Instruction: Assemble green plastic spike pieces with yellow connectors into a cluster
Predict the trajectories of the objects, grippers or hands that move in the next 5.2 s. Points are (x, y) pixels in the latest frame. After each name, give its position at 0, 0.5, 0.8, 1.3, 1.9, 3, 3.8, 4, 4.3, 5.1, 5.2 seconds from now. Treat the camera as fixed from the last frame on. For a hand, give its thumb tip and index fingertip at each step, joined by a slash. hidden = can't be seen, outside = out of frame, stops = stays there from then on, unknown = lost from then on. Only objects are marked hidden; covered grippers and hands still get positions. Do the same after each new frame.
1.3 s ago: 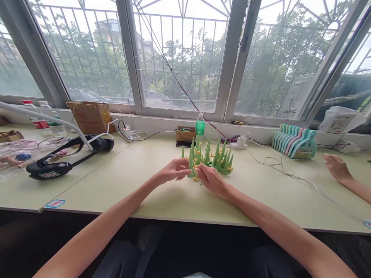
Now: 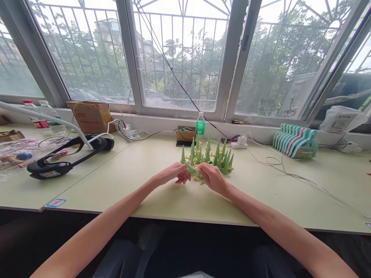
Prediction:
left hand: (190, 162)/(190, 182) (191, 166)/(190, 180) (194, 172)/(186, 177) (194, 178)/(187, 173) (192, 167)/(184, 174) (191, 166)/(188, 181) (193, 175)/(189, 178) (194, 177)/(188, 176) (194, 176)/(186, 176) (192, 164)/(185, 179) (192, 166)/(185, 179)

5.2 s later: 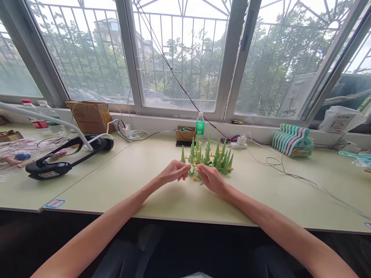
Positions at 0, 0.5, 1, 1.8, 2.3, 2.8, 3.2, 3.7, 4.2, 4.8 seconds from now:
left hand: (192, 166)/(185, 179) (193, 171)/(187, 176) (193, 176)/(187, 172) (194, 176)/(181, 176) (188, 161)/(187, 184) (190, 166)/(186, 182) (192, 173)/(185, 179) (194, 177)/(189, 176) (188, 159)/(186, 169) (193, 166)/(187, 180)

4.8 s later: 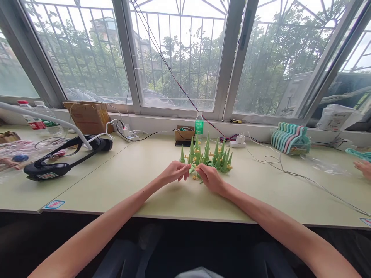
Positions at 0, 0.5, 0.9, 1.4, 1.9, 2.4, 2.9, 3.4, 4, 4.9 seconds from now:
left hand: (192, 165)/(187, 179) (194, 174)/(187, 176) (195, 174)/(189, 172) (184, 159)/(183, 177) (188, 162)/(191, 181) (190, 169)/(189, 179) (192, 175)/(191, 175) (194, 175)/(190, 174) (191, 163)/(189, 181) (195, 173)/(190, 174)
right hand: (198, 171)/(202, 176) (198, 170)/(202, 176) (199, 170)/(202, 176) (197, 171)/(195, 173) (198, 170)/(194, 172) (198, 171)/(197, 176) (198, 171)/(202, 177) stops

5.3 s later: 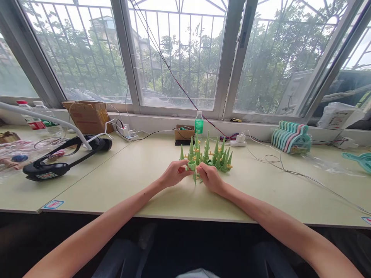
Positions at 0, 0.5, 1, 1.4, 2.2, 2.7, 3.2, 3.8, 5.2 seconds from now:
green plastic spike with yellow connector: (193, 170) (192, 166) (191, 174) (191, 174) (189, 166) (189, 164) (186, 168) (187, 170) (188, 170)
left hand: (194, 171)/(187, 172) (194, 169)/(192, 170) (195, 169)/(193, 174) (195, 170)/(196, 174) (184, 166)/(197, 159) (194, 168)/(196, 168) (192, 167)/(189, 171) (190, 171)/(188, 172) (194, 175)/(192, 176)
right hand: (198, 168)/(203, 175) (196, 169)/(201, 175) (195, 170)/(200, 177) (195, 170)/(201, 177) (199, 166)/(204, 176) (198, 164)/(202, 176) (195, 174)/(194, 174) (195, 177)/(196, 178) (194, 169)/(194, 171)

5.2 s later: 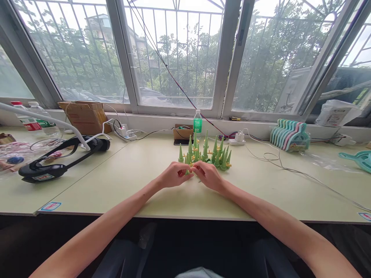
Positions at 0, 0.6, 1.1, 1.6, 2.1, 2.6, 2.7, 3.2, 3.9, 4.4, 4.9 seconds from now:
left hand: (193, 175)/(191, 176) (189, 164)/(185, 164) (192, 168)/(183, 172) (191, 163)/(187, 168) (191, 163)/(187, 168) (192, 163)/(188, 169) stops
right hand: (193, 168)/(193, 170) (194, 166)/(196, 169) (196, 164)/(195, 167) (195, 164)/(196, 168) (195, 164)/(195, 167) (193, 168)/(191, 169) (193, 168)/(192, 170) (193, 169)/(192, 170) (193, 168)/(199, 176) (192, 170)/(191, 173) (191, 171)/(190, 170)

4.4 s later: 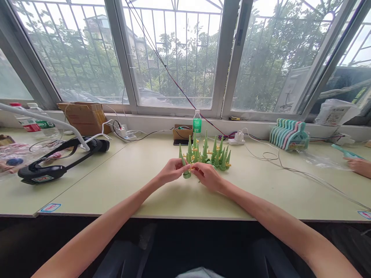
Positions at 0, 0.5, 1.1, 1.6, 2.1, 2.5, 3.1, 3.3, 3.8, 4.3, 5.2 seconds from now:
right hand: (191, 170)/(191, 173) (191, 171)/(190, 170) (192, 170)/(193, 173) (192, 170)/(199, 178) (192, 171)/(192, 172) (192, 170)/(193, 173) (192, 170)/(197, 177) (191, 171)/(193, 173) (192, 172)/(198, 179) (193, 171)/(192, 171) (192, 173)/(196, 176)

